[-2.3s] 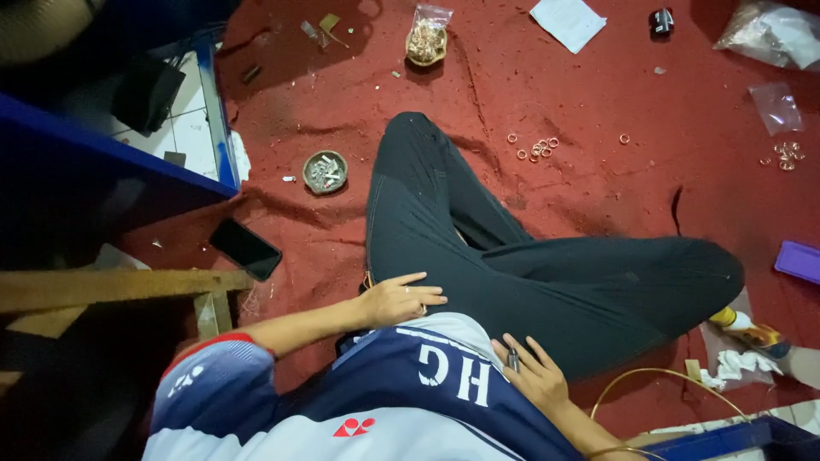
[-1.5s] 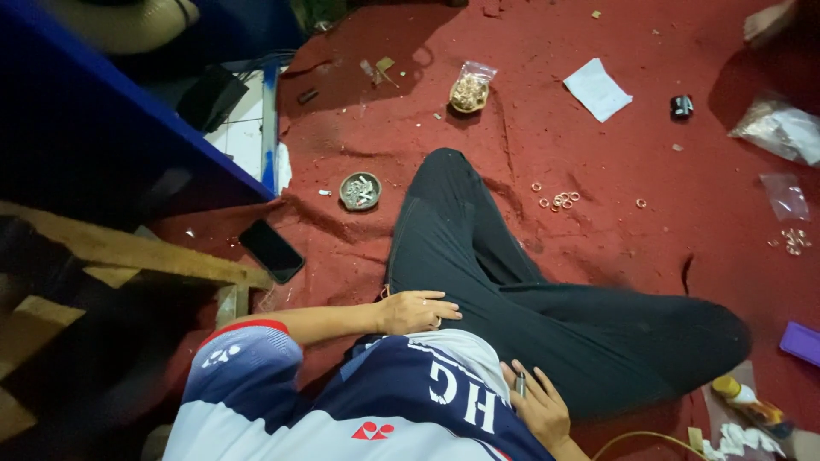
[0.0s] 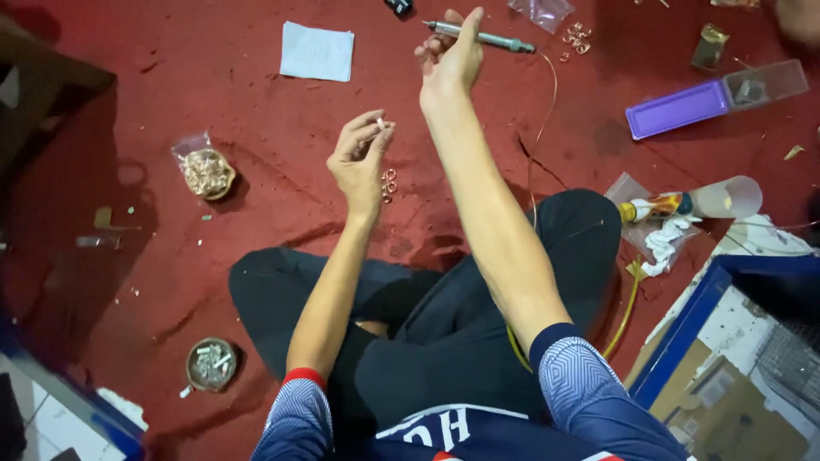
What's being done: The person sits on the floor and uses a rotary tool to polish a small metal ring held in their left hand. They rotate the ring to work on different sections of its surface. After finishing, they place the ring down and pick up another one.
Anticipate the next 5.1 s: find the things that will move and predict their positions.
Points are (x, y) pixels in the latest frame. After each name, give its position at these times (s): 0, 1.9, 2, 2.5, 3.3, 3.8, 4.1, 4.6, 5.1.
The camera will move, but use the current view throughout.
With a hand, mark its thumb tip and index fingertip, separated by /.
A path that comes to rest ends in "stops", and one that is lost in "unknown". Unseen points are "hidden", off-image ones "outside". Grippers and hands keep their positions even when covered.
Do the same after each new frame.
silver rotary tool handpiece: (482, 37) hidden (651, 106) (587, 190) (543, 207) (538, 210) (532, 212) (525, 211) (525, 210)
small metal ring: (381, 123) (464, 144) (464, 151) (461, 165) (461, 162) (460, 158) (457, 157) stops
left hand: (390, 128)/(387, 126) (465, 154)/(470, 147) (468, 163)/(470, 155) (470, 180)/(463, 158) (455, 170)/(460, 161) (455, 171)/(460, 160) (453, 170)/(457, 159) (445, 166)/(454, 157) (440, 168)/(453, 161)

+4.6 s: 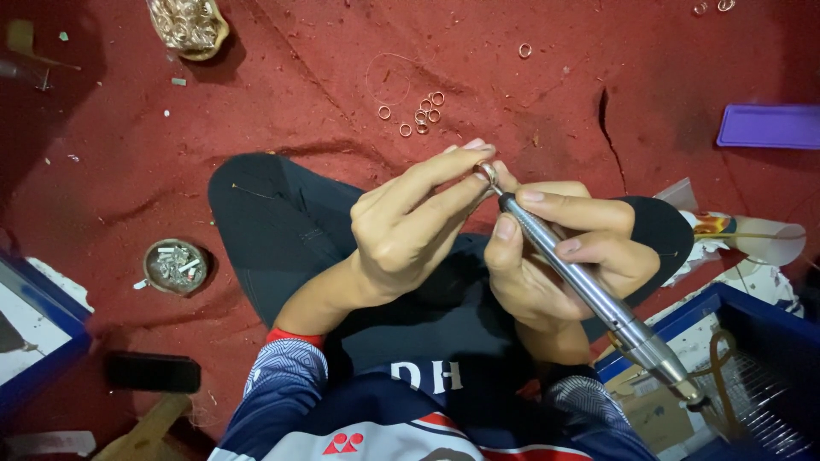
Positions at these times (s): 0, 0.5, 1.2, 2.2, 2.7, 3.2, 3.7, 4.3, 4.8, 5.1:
left hand: (474, 188)/(488, 177) (468, 195)/(486, 182) (475, 204)/(491, 178) (471, 210)/(492, 181) (470, 213)/(494, 177) (467, 204)/(492, 177) (486, 189)/(495, 174) stops

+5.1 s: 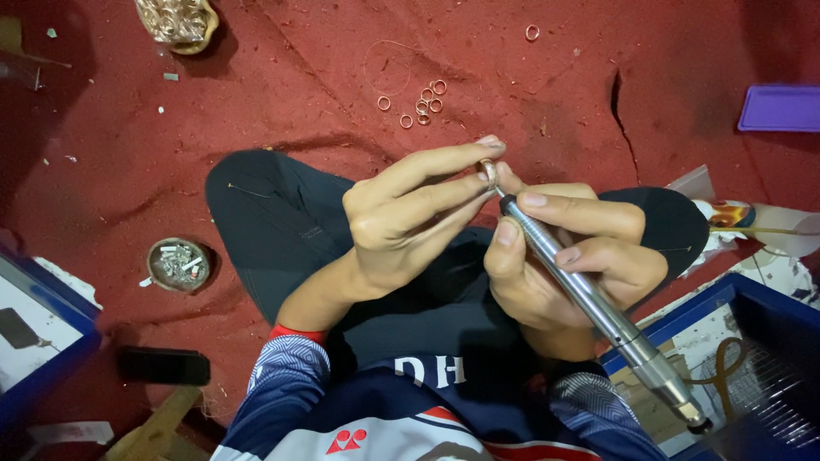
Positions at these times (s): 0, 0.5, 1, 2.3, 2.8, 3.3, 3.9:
silver rotary tool handpiece: (600, 309) (598, 306) (594, 305) (605, 300) (610, 291) stops
right hand: (505, 221)/(576, 252) (503, 222)/(575, 250) (503, 221)/(572, 250) (514, 223)/(583, 250) (520, 220)/(587, 244) (524, 215)/(588, 237) (521, 213)/(585, 237)

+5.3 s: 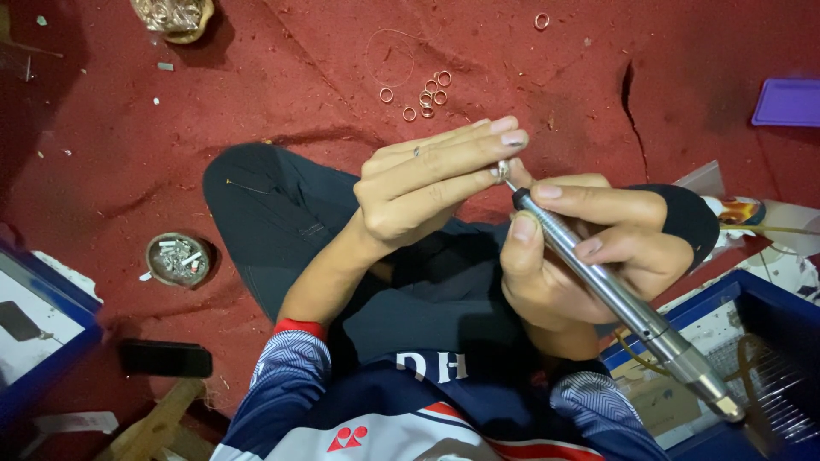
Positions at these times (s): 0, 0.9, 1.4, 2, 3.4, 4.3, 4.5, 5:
silver rotary tool handpiece: (624, 301) (617, 304) (617, 302) (614, 303) stops
left hand: (490, 184)/(506, 165) (498, 178)/(504, 163) (500, 180)/(501, 165) (500, 180)/(504, 163) (498, 180)/(500, 169) (477, 194)/(502, 169) (467, 203)/(500, 168) (469, 209)/(501, 171)

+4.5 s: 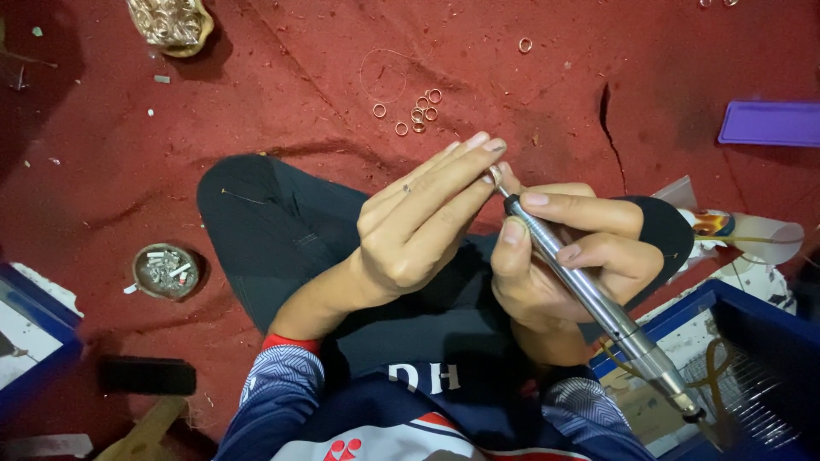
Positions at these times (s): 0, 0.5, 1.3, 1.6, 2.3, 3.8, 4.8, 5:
silver rotary tool handpiece: (598, 305) (601, 303) (595, 305) (593, 306) (587, 302) (634, 254) (589, 299) (590, 299)
small metal ring: (495, 174) (497, 177) (492, 176) (493, 179) (490, 175) (480, 196) (472, 196) (470, 196)
left hand: (466, 207)/(494, 175) (467, 213)/(496, 178) (478, 196)/(493, 182) (482, 193)/(494, 182) (474, 198)/(489, 180) (478, 192)/(482, 183) (468, 191)/(475, 177) (467, 191)/(473, 175)
right hand: (515, 221)/(573, 248) (519, 226)/(578, 253) (512, 227)/(570, 254) (511, 230)/(572, 253) (506, 222)/(567, 249) (560, 209)/(631, 214) (503, 235)/(571, 254) (502, 234)/(570, 251)

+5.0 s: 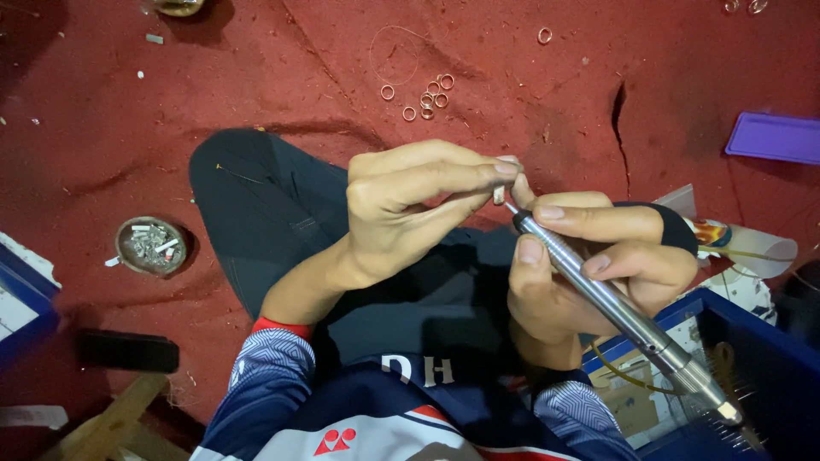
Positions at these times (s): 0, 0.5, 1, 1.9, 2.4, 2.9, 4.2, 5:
silver rotary tool handpiece: (623, 314) (616, 310) (613, 309) (608, 306) (603, 303) (600, 301) (596, 297) (589, 294)
small metal ring: (498, 195) (494, 191) (493, 188) (491, 184) (488, 183) stops
left hand: (495, 188)/(505, 172) (493, 186)/(504, 173) (492, 180)/(500, 166) (491, 176)/(493, 165) (492, 180)/(495, 164) (490, 179)/(496, 167) (486, 176)/(495, 166) (484, 169)/(485, 161)
right hand: (532, 238)/(603, 261) (526, 233)/(596, 256) (521, 229)/(590, 252) (518, 226)/(585, 249) (516, 223)/(583, 249) (517, 226)/(581, 247) (513, 222)/(578, 240) (514, 218)/(572, 238)

